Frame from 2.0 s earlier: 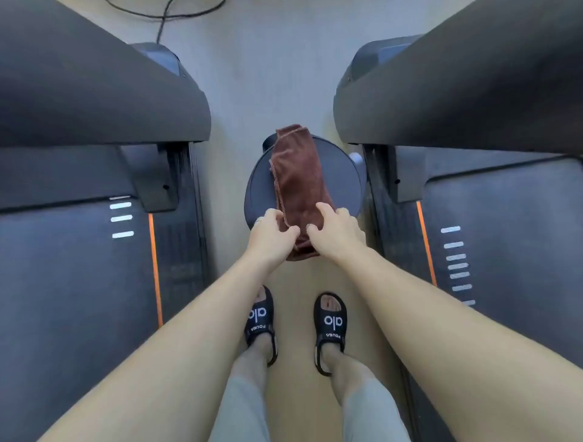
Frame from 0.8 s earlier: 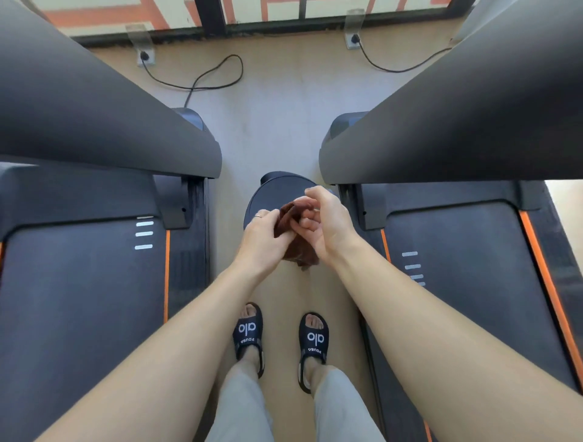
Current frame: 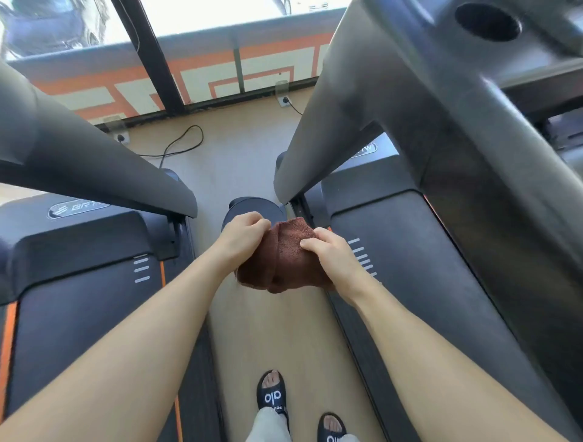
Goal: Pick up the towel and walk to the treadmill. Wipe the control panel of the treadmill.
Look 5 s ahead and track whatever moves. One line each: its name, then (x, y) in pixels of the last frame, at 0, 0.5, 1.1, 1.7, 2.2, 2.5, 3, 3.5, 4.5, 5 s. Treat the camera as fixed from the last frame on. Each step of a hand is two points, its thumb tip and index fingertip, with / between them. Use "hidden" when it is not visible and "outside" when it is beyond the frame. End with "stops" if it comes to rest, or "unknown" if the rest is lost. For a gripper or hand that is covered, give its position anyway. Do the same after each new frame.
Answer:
brown towel: (283, 258) (350, 382) outside outside outside outside outside outside outside outside
left hand: (267, 220)/(270, 233) (326, 358)/(329, 358) outside outside outside outside outside outside outside outside
right hand: (302, 241)/(306, 252) (366, 330)/(354, 327) outside outside outside outside outside outside outside outside

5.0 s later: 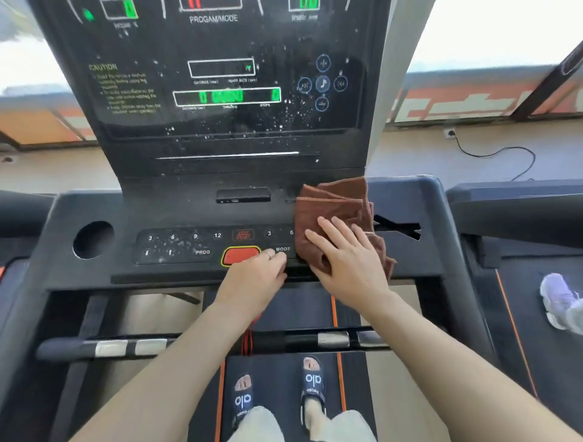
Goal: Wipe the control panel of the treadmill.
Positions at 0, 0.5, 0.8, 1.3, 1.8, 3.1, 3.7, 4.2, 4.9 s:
brown towel: (339, 223) (336, 227) (344, 218) (347, 212) (315, 221) (281, 221) (315, 206) (332, 110) (256, 89)
left hand: (281, 274)/(274, 271) (284, 270)/(276, 270) (285, 270)/(276, 272) (283, 270)/(275, 272) (250, 275)/(225, 278) (240, 271)/(207, 267) (239, 268)/(208, 265) (248, 197)/(224, 191) (184, 130)/(130, 97)
right hand: (313, 263)/(312, 234) (312, 262)/(309, 237) (313, 246)/(315, 221) (318, 241)/(322, 215) (282, 254)/(283, 228) (258, 251)/(253, 233) (298, 229)/(298, 210) (329, 89)/(334, 74) (234, 137)/(209, 84)

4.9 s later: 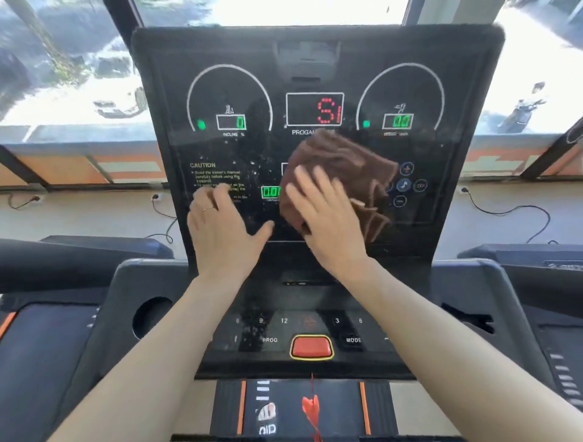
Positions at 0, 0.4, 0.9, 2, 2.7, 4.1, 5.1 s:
brown towel: (339, 185) (340, 155) (290, 141) (229, 197) (336, 75) (408, 84) (447, 63)
left hand: (269, 221)/(225, 191) (227, 175)/(171, 163) (182, 167)/(170, 161) (123, 165)/(170, 164) (163, 110)/(147, 106) (251, 62)/(211, 24) (293, 56)/(233, 16)
right hand: (311, 224)/(297, 181) (301, 189)/(299, 138) (261, 189)/(241, 143) (226, 229)/(187, 201) (299, 106)/(311, 49) (366, 110)/(387, 54) (399, 96)/(423, 34)

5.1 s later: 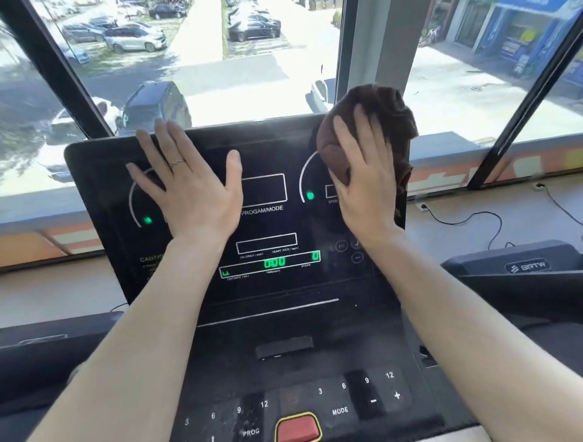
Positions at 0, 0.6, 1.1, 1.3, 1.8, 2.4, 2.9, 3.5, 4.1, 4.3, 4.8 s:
brown towel: (369, 139) (391, 182) (381, 200) (328, 272) (316, 283) (297, 292) (267, 303) (265, 309) (224, 341) (233, 348) (248, 354)
left hand: (228, 151)/(165, 123) (225, 158)/(172, 124) (166, 183)/(115, 155) (124, 246)/(99, 237) (108, 266)/(105, 243) (108, 290)/(110, 263) (115, 300)/(115, 271) (118, 302)/(119, 276) (117, 304)/(120, 276) stops
right hand: (335, 167)/(342, 118) (354, 201)/(372, 158) (345, 218)/(361, 179) (295, 295)/(298, 251) (292, 321)/(276, 275) (301, 337)/(263, 300) (268, 332)/(240, 322) (262, 341)/(238, 328) (224, 385)/(198, 367) (243, 403)/(201, 379) (254, 400)/(216, 382)

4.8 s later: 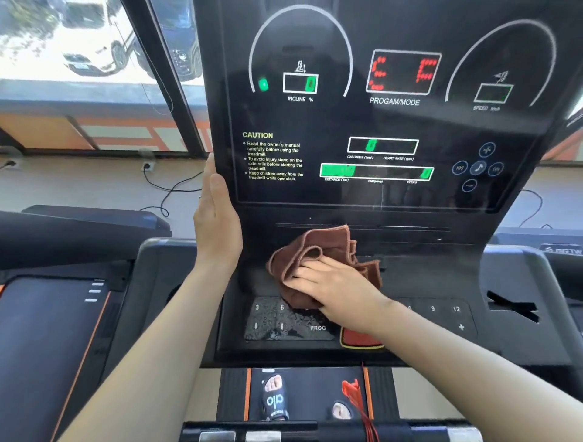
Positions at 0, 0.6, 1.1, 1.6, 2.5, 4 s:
brown towel: (321, 262) (417, 272) (449, 277) (495, 257) (438, 232) (370, 252)
left hand: (211, 175)/(209, 151) (229, 187)/(209, 169) (293, 236)/(285, 228) (358, 285)/(355, 269) (343, 270)/(340, 257) (274, 259)/(268, 267)
right hand: (322, 302)/(286, 280) (398, 296)/(382, 265) (448, 297)/(422, 268) (496, 293)/(479, 254) (412, 256)/(403, 227) (350, 255)/(342, 227)

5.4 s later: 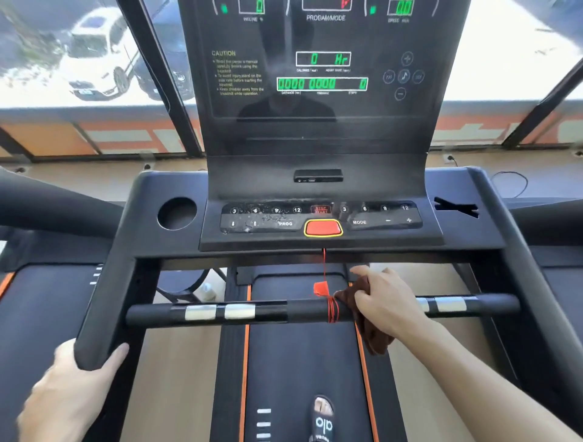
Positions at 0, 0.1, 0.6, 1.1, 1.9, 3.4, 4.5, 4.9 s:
brown towel: (364, 314) (364, 304) (337, 279) (343, 289) (357, 161) (336, 143) (287, 181) (278, 212)
left hand: (124, 347)/(84, 354) (125, 346)/(84, 355) (150, 306)/(115, 281) (294, 258)/(289, 245) (271, 218)/(238, 196) (239, 190)/(205, 185) (229, 188)/(206, 186) (203, 185)/(216, 197)
right hand: (360, 290)/(352, 267) (364, 279)/(353, 251) (335, 250)/(322, 228) (334, 254)/(323, 217) (369, 155)/(375, 149) (329, 152)/(329, 136) (272, 202)/(269, 200) (266, 225)/(267, 215)

